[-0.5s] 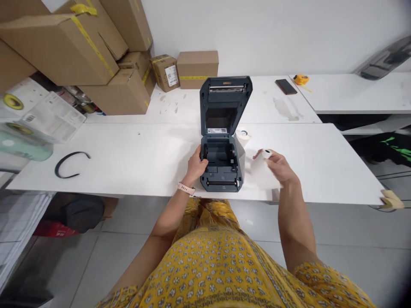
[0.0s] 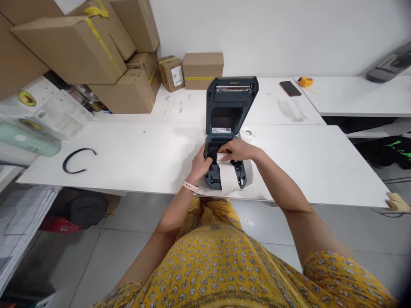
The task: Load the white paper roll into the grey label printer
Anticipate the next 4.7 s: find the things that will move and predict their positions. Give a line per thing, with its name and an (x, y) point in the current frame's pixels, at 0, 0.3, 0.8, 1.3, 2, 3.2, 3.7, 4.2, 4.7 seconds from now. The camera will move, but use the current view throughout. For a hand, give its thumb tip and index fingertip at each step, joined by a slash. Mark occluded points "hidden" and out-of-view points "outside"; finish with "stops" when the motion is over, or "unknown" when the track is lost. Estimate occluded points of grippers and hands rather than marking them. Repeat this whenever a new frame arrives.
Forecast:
grey label printer: (226, 139) (226, 139) (227, 138) (226, 139) (226, 142) (227, 157) stops
left hand: (210, 160)/(210, 142) (217, 157)/(209, 142) (220, 166)/(220, 149) (228, 179)/(225, 182) (224, 193)/(228, 194) (222, 191)/(222, 180) (218, 192)/(221, 203) (228, 194)/(223, 201) (200, 176)/(201, 165)
right hand: (222, 159)/(219, 156) (220, 158)/(219, 156) (222, 159)/(218, 153) (222, 160)/(218, 158) (262, 97)/(241, 97) (242, 190)/(232, 177) (248, 193)/(245, 173) (242, 187)/(238, 170) (233, 178)/(227, 168)

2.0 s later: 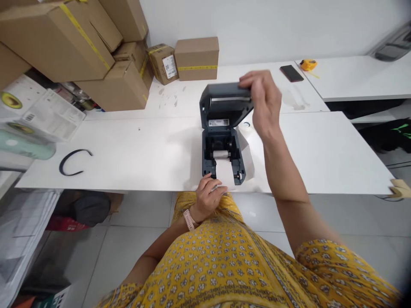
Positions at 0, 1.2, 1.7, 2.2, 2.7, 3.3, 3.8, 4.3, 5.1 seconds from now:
grey label printer: (223, 137) (224, 152) (224, 152) (224, 153) (224, 152) (225, 143) (224, 133) stops
left hand: (223, 189)/(226, 190) (221, 187)/(220, 176) (216, 189)/(220, 199) (227, 190)/(222, 197) (197, 173)/(198, 161) (204, 150)/(199, 141) (213, 146)/(204, 133) (212, 147)/(202, 126) (210, 145)/(203, 118)
right hand: (259, 84)/(236, 86) (241, 185)/(230, 173) (247, 189)/(243, 168) (241, 183)/(236, 166) (231, 173)/(225, 164) (255, 121)/(262, 82) (241, 119)/(230, 118) (218, 151)/(219, 154) (225, 159)/(219, 152)

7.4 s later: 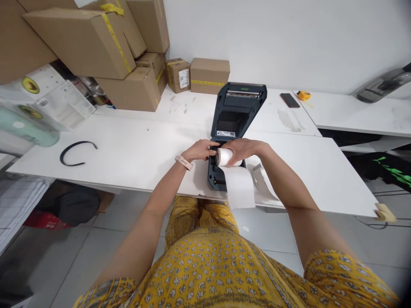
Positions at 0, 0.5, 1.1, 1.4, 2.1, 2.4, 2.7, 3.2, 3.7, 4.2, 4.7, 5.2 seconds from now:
grey label printer: (230, 139) (230, 141) (232, 155) (232, 160) (231, 160) (231, 158) (230, 158) (233, 159) (232, 159) (231, 158) (231, 159) (238, 155)
left hand: (215, 153)/(220, 146) (216, 153)/(219, 145) (222, 187)/(205, 165) (220, 195)/(203, 168) (221, 176)/(215, 165) (223, 174)/(214, 164) (223, 175)/(214, 164) (224, 201)/(220, 211) (228, 197)/(223, 210) (209, 180)/(207, 166) (213, 181)/(208, 164) (208, 165)/(213, 151)
right hand: (228, 166)/(223, 156) (228, 137)/(226, 132) (257, 152)/(255, 130) (245, 180)/(241, 169) (240, 183)/(246, 166) (241, 182)/(246, 166) (241, 182)/(245, 167) (249, 189)/(244, 171) (245, 184)/(239, 171) (238, 178)/(231, 171) (252, 186)/(252, 167) (262, 174)/(261, 147)

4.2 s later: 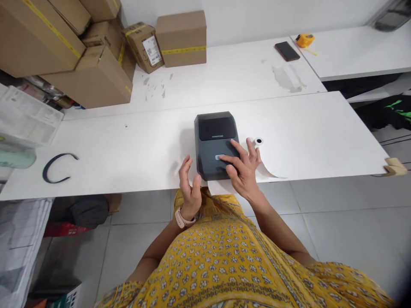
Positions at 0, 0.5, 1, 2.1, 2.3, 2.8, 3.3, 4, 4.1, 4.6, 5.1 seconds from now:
grey label printer: (217, 145) (218, 146) (221, 141) (219, 122) stops
large white paper roll: hidden hidden hidden (214, 141) (214, 141) (214, 142) (228, 136) (252, 116) (251, 117) (245, 118) (245, 118)
small white paper roll: (258, 144) (258, 144) (258, 144) (258, 144) (258, 144) (258, 144) (258, 144) (258, 144) (258, 144) (256, 145) (221, 145)
left hand: (196, 175)/(192, 160) (201, 175)/(194, 156) (189, 161)/(193, 143) (203, 148)/(199, 130) (201, 148)/(201, 136) (199, 147)/(199, 139) stops
right hand: (227, 167)/(219, 160) (245, 172)/(243, 150) (251, 161)/(248, 127) (212, 149)/(204, 130) (208, 151)/(203, 131) (210, 151)/(204, 133) (233, 149)/(215, 126) (248, 120)/(251, 104) (245, 122)/(247, 107) (257, 149)/(252, 139) (223, 150)/(218, 140)

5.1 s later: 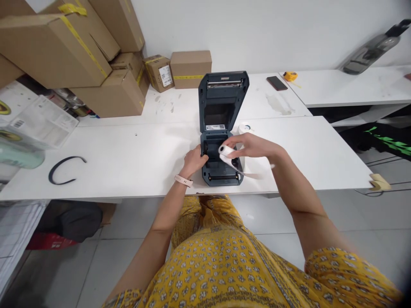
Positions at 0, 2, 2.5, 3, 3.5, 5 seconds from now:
grey label printer: (222, 134) (221, 133) (221, 133) (221, 133) (221, 133) (221, 154)
small white paper roll: (226, 152) (222, 151) (223, 157) (218, 157) (220, 160) hidden
left hand: (204, 156)/(204, 149) (219, 166)/(217, 159) (219, 166)/(220, 167) (228, 183)/(230, 183) (225, 187)/(229, 187) (222, 196)/(222, 192)

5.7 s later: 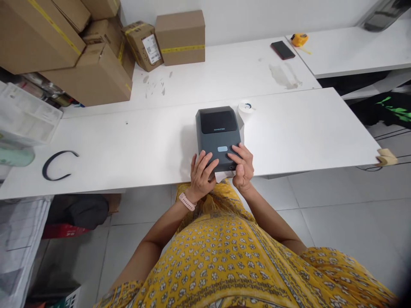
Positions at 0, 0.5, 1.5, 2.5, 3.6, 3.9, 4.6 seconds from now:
grey label printer: (219, 139) (218, 140) (220, 140) (218, 118) stops
small white paper roll: hidden hidden hidden (216, 141) (212, 137) (263, 132) (263, 140)
left hand: (218, 177)/(214, 165) (228, 175)/(225, 185) (200, 169)/(197, 151) (207, 141)/(197, 122) (201, 143)/(198, 122) unknown
right hand: (240, 167)/(228, 155) (239, 166)/(226, 154) (239, 164)/(232, 143) (228, 55)/(237, 0) (220, 144)/(214, 138) (262, 139)/(259, 132) (248, 123)/(247, 108)

